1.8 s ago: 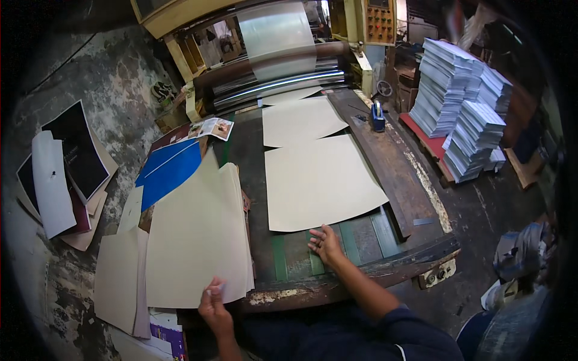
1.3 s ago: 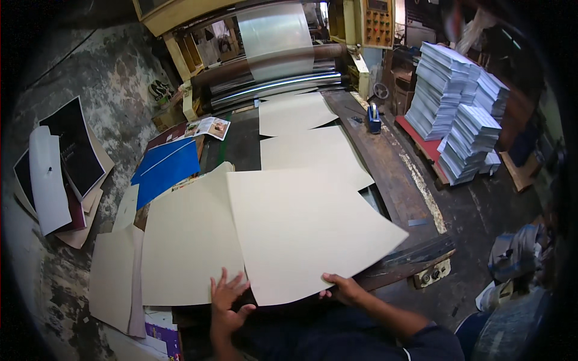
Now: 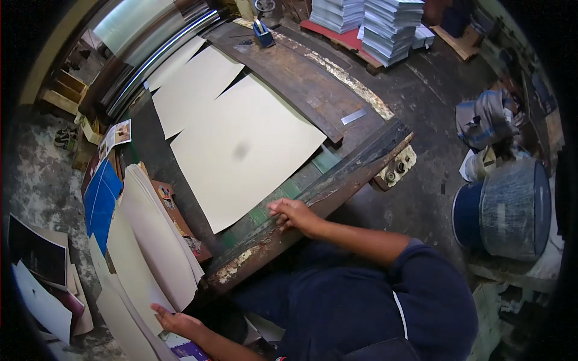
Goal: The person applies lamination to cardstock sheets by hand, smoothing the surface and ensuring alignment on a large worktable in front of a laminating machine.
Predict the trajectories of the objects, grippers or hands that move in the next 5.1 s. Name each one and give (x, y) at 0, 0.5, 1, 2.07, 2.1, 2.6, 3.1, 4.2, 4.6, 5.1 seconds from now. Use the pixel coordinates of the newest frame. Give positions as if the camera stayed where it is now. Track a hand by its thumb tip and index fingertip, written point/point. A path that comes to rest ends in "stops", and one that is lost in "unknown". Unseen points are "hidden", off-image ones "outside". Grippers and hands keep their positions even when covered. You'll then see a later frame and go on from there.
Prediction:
cream cardstock sheet: (144, 248) (143, 249) (160, 226) (233, 128) (236, 123) (128, 69) stops
cream cardstock sheet: hidden hidden hidden (136, 228) (138, 225) (143, 224) (140, 237) (137, 228) (151, 170) (220, 147)
left hand: (154, 303)/(156, 294) (186, 281)/(186, 274) (202, 290)/(208, 279) (177, 295)/(173, 287) (176, 295)/(170, 288) (176, 305)/(169, 300) (176, 323)/(174, 318) (162, 319)/(164, 309) (224, 275)/(225, 274) (206, 288)/(192, 272)
right hand: (275, 204)/(272, 206) (302, 159)/(311, 161) (267, 206)/(270, 213) (250, 199)/(244, 208) (250, 197)/(243, 206) (290, 38)/(294, 45) (274, 48)/(279, 56) (273, 52)/(280, 58) (242, 220)/(250, 230) (250, 204)/(248, 215)

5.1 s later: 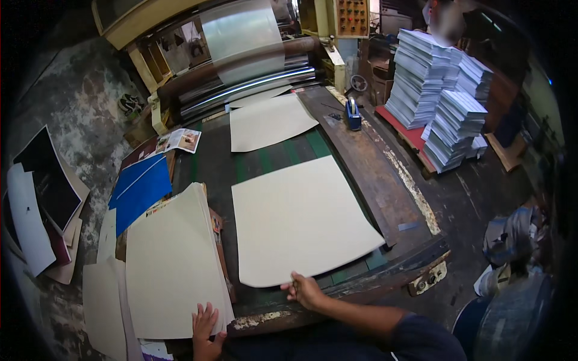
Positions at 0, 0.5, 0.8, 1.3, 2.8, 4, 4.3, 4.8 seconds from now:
cream cardstock sheet: (300, 219) (284, 163) (280, 152) (263, 107) (263, 107) (263, 107) hidden hidden
cream cardstock sheet: (173, 269) (173, 269) (173, 250) (260, 232) (274, 131) stops
cream cardstock sheet: hidden hidden hidden (159, 274) (318, 251) (309, 187) stops
cream cardstock sheet: hidden hidden hidden hidden (176, 264) (264, 258) (312, 274) (317, 274)
cream cardstock sheet: hidden hidden hidden hidden hidden (154, 283) (154, 283) (178, 275)
left hand: (231, 332)/(217, 311) (212, 325)/(212, 316) (179, 330)/(180, 323) (247, 339)/(212, 303) (234, 339)/(216, 315) (243, 351)/(247, 350) (232, 341)/(215, 322) (205, 323)/(201, 313)
right hand: (292, 271)/(286, 281) (281, 197)/(271, 204) (275, 184)/(272, 187) (290, 291)/(288, 299) (307, 307)/(299, 315) (312, 294)/(302, 295) (325, 313)/(317, 318) (327, 327)/(316, 336)

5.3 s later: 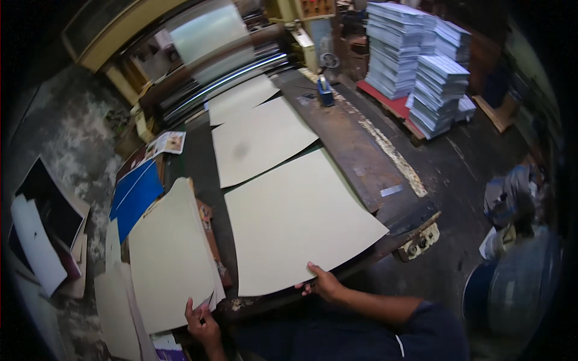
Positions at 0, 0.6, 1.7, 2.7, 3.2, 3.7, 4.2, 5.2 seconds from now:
cream cardstock sheet: (296, 221) (243, 98) (243, 98) (243, 98) (243, 98) hidden hidden hidden
cream cardstock sheet: (170, 260) (188, 252) (245, 98) stops
cream cardstock sheet: hidden hidden (296, 253) (228, 95) stops
cream cardstock sheet: hidden hidden (150, 269) (182, 236) (183, 226) (181, 228) (196, 202) (261, 189)
left hand: (204, 307)/(189, 299) (216, 317)/(221, 317) (202, 297)/(193, 292) (188, 309)/(191, 305) (186, 309)/(184, 314) (185, 316)/(190, 320) (182, 304)/(194, 302) (211, 311)/(208, 296)
right hand: (308, 264)/(299, 272) (310, 248)/(303, 247) (326, 294)/(317, 303) (349, 214)/(338, 219) (345, 120)/(348, 129) (343, 115)/(346, 123) (313, 167)/(316, 180) (290, 222)/(285, 228)

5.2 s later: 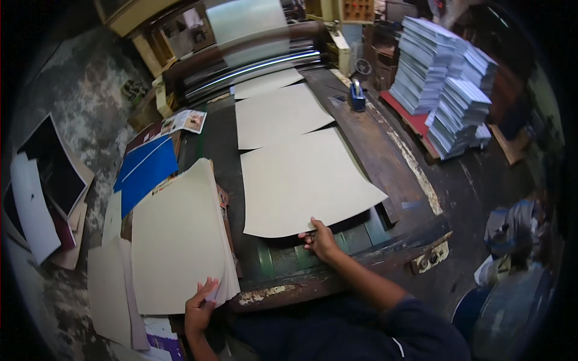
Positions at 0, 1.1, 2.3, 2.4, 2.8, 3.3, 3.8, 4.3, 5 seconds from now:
cream cardstock sheet: (303, 183) (315, 108) stops
cream cardstock sheet: (178, 245) (339, 247) (310, 143) stops
cream cardstock sheet: hidden (173, 238) (253, 221) (279, 230) (316, 251) (320, 240) (311, 218) (290, 87) (290, 87)
cream cardstock sheet: hidden hidden (192, 271) (192, 271) (192, 271) (192, 253) (204, 245) (197, 242) (192, 237)
left hand: (221, 305)/(217, 288) (203, 296)/(201, 291) (244, 318)/(246, 311) (258, 326)/(255, 315) (226, 305)/(216, 293) (206, 295)/(207, 288) (199, 294)/(201, 287) (193, 294)/(196, 290) (204, 293)/(200, 288)
right hand: (311, 221)/(303, 226) (313, 306)/(302, 312) (320, 263)/(309, 254) (321, 266)/(312, 260) (332, 295)/(325, 303) (333, 290)/(323, 296) (329, 272)/(324, 271) (338, 256)/(340, 260) (357, 232)/(363, 234)

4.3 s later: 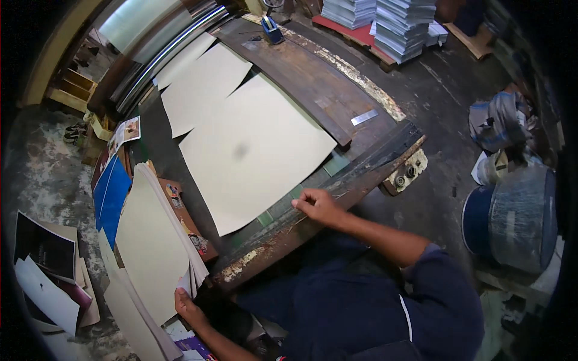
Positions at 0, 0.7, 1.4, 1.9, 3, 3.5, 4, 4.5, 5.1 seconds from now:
cream cardstock sheet: (151, 245) (151, 240) (194, 184) (240, 167) (157, 73) stops
cream cardstock sheet: hidden hidden (143, 270) (140, 246) (148, 250) (147, 238) (144, 234) (166, 147) (221, 128)
left hand: (180, 290)/(184, 284) (187, 285)/(185, 281) (223, 290)/(214, 277) (189, 286)/(189, 278) (180, 308)/(188, 309) (175, 308)/(182, 307) (169, 308)/(175, 307) (192, 254)/(209, 258) (205, 283)/(187, 266)
right hand: (295, 201)/(301, 204) (310, 168)/(320, 167) (261, 223)/(266, 235) (280, 217)/(276, 228) (287, 37)/(294, 44) (260, 34)/(268, 40) (251, 33)/(259, 37) (235, 184)/(241, 199) (243, 177)/(239, 186)

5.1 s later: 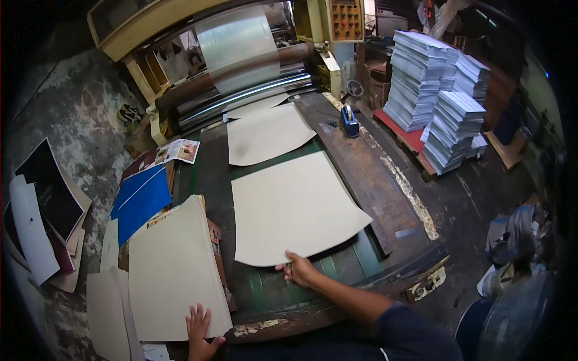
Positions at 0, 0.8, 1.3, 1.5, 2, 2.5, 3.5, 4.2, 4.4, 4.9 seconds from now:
cream cardstock sheet: (294, 208) (263, 166) (263, 166) (263, 166) (263, 166) (263, 166) (263, 166) (263, 166) (263, 166) hidden
cream cardstock sheet: (174, 273) (171, 275) (161, 291) (157, 299) (195, 287) (274, 218) (208, 170) stops
cream cardstock sheet: hidden hidden hidden hidden (145, 306) (145, 306) (163, 265) (283, 222) (283, 202) (280, 179)
cream cardstock sheet: hidden hidden hidden hidden hidden hidden hidden (167, 280) (166, 282) (244, 260)
left hand: (221, 332)/(207, 310) (209, 331)/(192, 319) (216, 331)/(210, 317) (210, 323)/(211, 317) (232, 336)/(236, 333) (231, 334)/(216, 312) (199, 324)/(214, 323) (228, 335)/(216, 316) (207, 324)/(208, 316) (240, 341)/(240, 335)
right hand: (286, 252)/(278, 258) (287, 223)/(285, 222) (294, 255)/(286, 257) (290, 262)/(282, 265) (275, 289)/(275, 295) (283, 247)/(280, 252) (266, 201)/(257, 212) (290, 260)/(286, 266) (290, 234)/(285, 240) (290, 301)/(290, 303)

